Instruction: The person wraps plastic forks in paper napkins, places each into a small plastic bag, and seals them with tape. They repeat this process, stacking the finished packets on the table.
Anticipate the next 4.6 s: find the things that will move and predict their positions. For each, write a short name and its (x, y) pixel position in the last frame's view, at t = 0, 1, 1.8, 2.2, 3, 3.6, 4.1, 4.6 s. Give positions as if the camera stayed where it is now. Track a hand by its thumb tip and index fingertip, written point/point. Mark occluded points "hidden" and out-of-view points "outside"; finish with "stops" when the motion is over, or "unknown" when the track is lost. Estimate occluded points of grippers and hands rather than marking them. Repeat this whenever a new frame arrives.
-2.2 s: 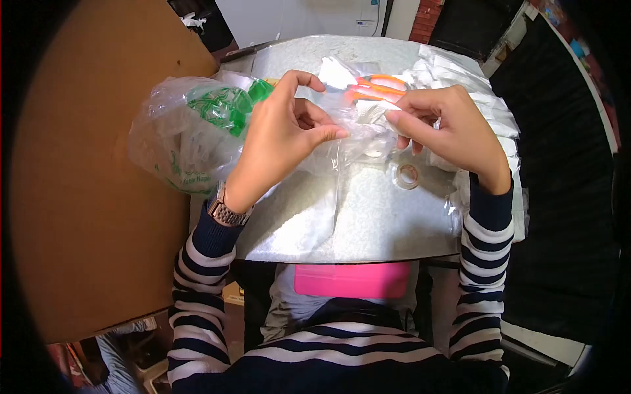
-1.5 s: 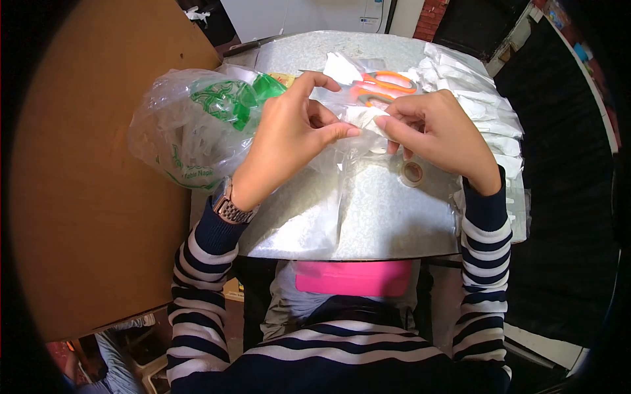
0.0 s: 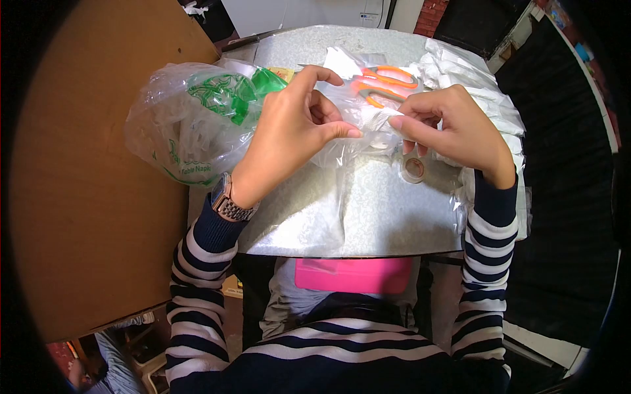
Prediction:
napkin-wrapped fork: (380, 118) (365, 113) (367, 117) (364, 120) (366, 117) (373, 123) (373, 124) (390, 103)
small clear plastic sleeve: (323, 192) (328, 188) (317, 190) (312, 193) (309, 193) (302, 195) (299, 197) (308, 189)
left hand: (358, 129)/(336, 89) (353, 125)/(347, 96) (359, 128)/(354, 93) (359, 130)/(360, 94) (360, 128)/(349, 120) (359, 127)/(358, 114) stops
right hand: (397, 122)/(407, 136) (380, 117)/(388, 124) (377, 127)/(387, 126) (379, 126)/(391, 127) (377, 125)/(387, 124) (377, 135)/(382, 127) (376, 137)/(379, 125) (421, 84)/(421, 78)

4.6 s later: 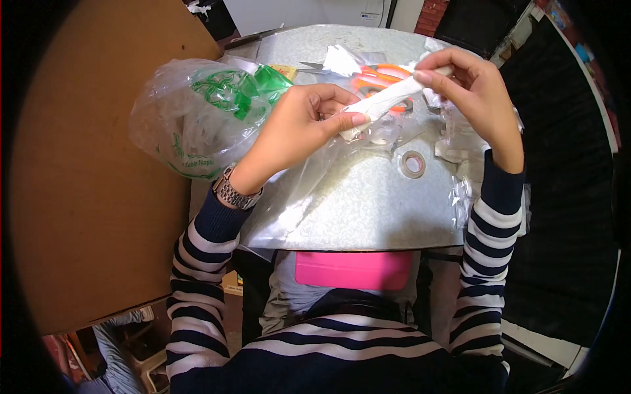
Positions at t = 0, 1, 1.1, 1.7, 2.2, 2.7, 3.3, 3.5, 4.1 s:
napkin-wrapped fork: (388, 98) (351, 107) (342, 122) (331, 139) (383, 124) (392, 147) (390, 152) (385, 160) (380, 163)
small clear plastic sleeve: (308, 182) (314, 173) (313, 176) (321, 161) (386, 111) (401, 126) (400, 128) (401, 126) (393, 137)
left hand: (361, 118)/(357, 109) (367, 100)/(365, 79) (361, 93)/(360, 73) (350, 81)/(346, 72) (385, 135)/(394, 132) (395, 167)/(406, 162) (402, 153)/(415, 151) (400, 144)/(410, 147) (394, 108)/(414, 133)
right hand: (419, 79)/(419, 75) (389, 64)/(387, 51) (380, 71)/(376, 61) (365, 92)/(361, 81) (423, 48)/(414, 35) (443, 40)/(439, 23) (438, 42)/(437, 25) (431, 42)/(432, 25) (422, 46)/(401, 21)

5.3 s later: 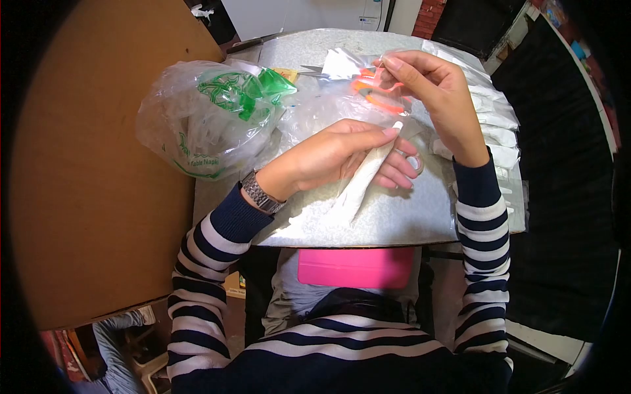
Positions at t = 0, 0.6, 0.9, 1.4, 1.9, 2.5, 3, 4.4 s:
napkin-wrapped fork: (370, 169) (371, 166) (369, 158) (372, 161) (390, 143) (485, 175) (499, 187) (522, 167)
small clear plastic sleeve: (382, 148) (389, 134) (388, 127) (389, 134) (404, 123) (505, 173) (508, 186) (542, 156)
left hand: (390, 123)/(411, 154) (396, 127)/(411, 145) (399, 135)/(407, 140) (387, 109)/(411, 137) (407, 154)/(409, 149) (468, 182)/(460, 187) (483, 203)/(487, 188) (524, 197)/(521, 176)
right hand: (392, 64)/(377, 61) (410, 47)/(400, 42) (418, 42)/(408, 38) (421, 51)/(402, 41) (447, 46)/(432, 30) (556, 160)/(553, 149) (540, 176)/(536, 169) (600, 134)/(593, 114)

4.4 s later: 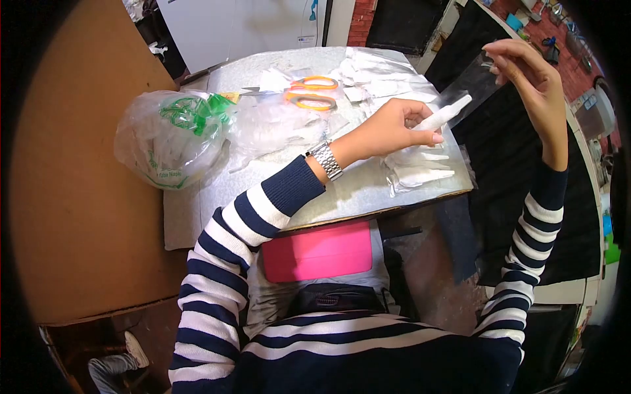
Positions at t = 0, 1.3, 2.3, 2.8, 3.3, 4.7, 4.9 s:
napkin-wrapped fork: (434, 120) (422, 155) stops
small clear plastic sleeve: (452, 105) (434, 154) (429, 155) stops
clear bag of plastic forks: (280, 126) (280, 126) (275, 128) (269, 131) (266, 134) (263, 123) (269, 123)
white plastic fork: hidden hidden hidden hidden hidden (264, 99) (286, 67)
left hand: (443, 144)/(439, 130) (409, 177)/(404, 155) unknown
right hand: (500, 63)/(487, 50) (468, 147)/(469, 138) (319, 141)/(309, 133) (275, 113)/(263, 113) (268, 136)/(262, 123) (271, 106)/(267, 100) (284, 76)/(280, 71)

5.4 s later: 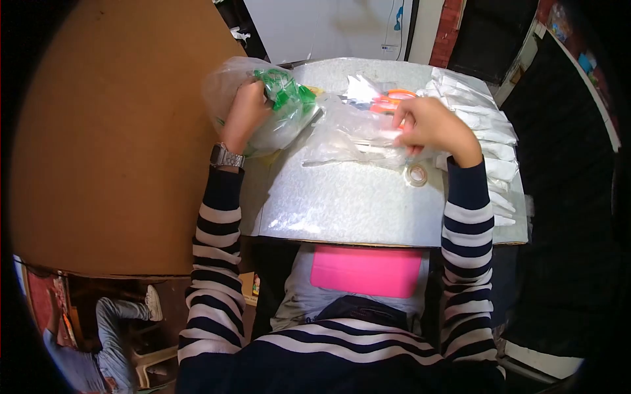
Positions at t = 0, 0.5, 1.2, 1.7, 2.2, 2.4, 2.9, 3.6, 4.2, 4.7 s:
green-printed plastic napkin bag: (260, 105) (259, 96) (256, 105) (252, 109) (249, 114) (249, 119) (240, 110) (233, 111) stops
white plastic fork: (392, 135) (396, 132) (365, 64) (353, 75) (351, 89) (313, 134) (267, 106) (389, 58) (399, 82) (422, 69)
white paper napkin: hidden hidden hidden hidden hidden hidden hidden (344, 117) (356, 130) (385, 108)
folded white paper napkin: hidden hidden hidden hidden hidden hidden hidden hidden (370, 173) (320, 173)
left hand: (268, 95)/(266, 87) (274, 96)/(274, 85) (269, 100)/(263, 97) (255, 100)/(251, 94) (256, 102)/(259, 96) (260, 116)/(265, 111) (244, 88)/(242, 92) (324, 85)/(325, 89) (364, 107)/(362, 95) (301, 178)/(325, 154)
right hand: (400, 138)/(398, 129) (403, 139)/(406, 141) (369, 77)/(357, 83) (357, 88)/(348, 93) (340, 106)/(339, 101) (320, 147)/(287, 123) (269, 116)/(258, 103) (356, 84)/(358, 86) (376, 93)/(383, 94) (400, 75)/(405, 89)

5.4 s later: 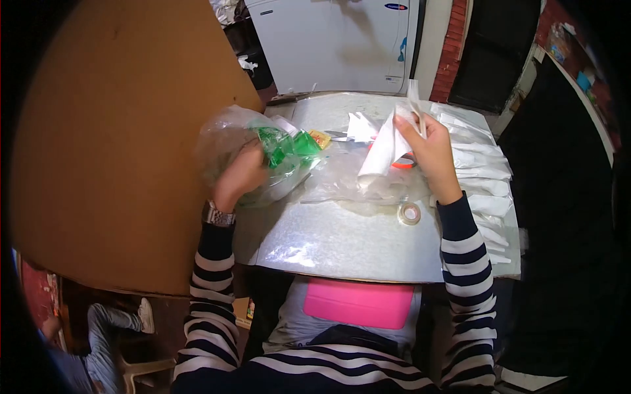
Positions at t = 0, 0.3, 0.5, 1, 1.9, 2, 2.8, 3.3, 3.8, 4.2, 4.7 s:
clear bag of plastic forks: (353, 179) (353, 179) (353, 179) (353, 179) (361, 165) (363, 164) (347, 183) stops
green-printed plastic napkin bag: (254, 156) (244, 169) stops
white plastic fork: (418, 111) (408, 114) (401, 117) (397, 124) (422, 185) (420, 185) (363, 185) (385, 197) (383, 208) (351, 242) (355, 239)
white paper napkin: (386, 148) (385, 159) (376, 168) (355, 190) (376, 234) (374, 233) (341, 223) (357, 235) (348, 233) (338, 235) (339, 245)
left hand: (270, 159)/(274, 147) (257, 170)/(249, 166) (370, 146)/(347, 131) (362, 162)/(340, 139) (358, 204)/(361, 188) (353, 201)/(360, 188) (329, 233)/(332, 223) (343, 240)/(352, 223) (363, 258)/(380, 238) (354, 251)/(357, 220) (328, 252)/(327, 218)
right hand: (397, 116)/(396, 124) (388, 130)/(399, 137) (380, 135)/(386, 137) (366, 147)/(389, 135) (397, 208)/(408, 211) (395, 206)/(406, 208) (348, 208)/(364, 207) (387, 215)/(400, 205) (393, 224)/(397, 208) (365, 258)/(364, 239) (364, 250)/(368, 240)

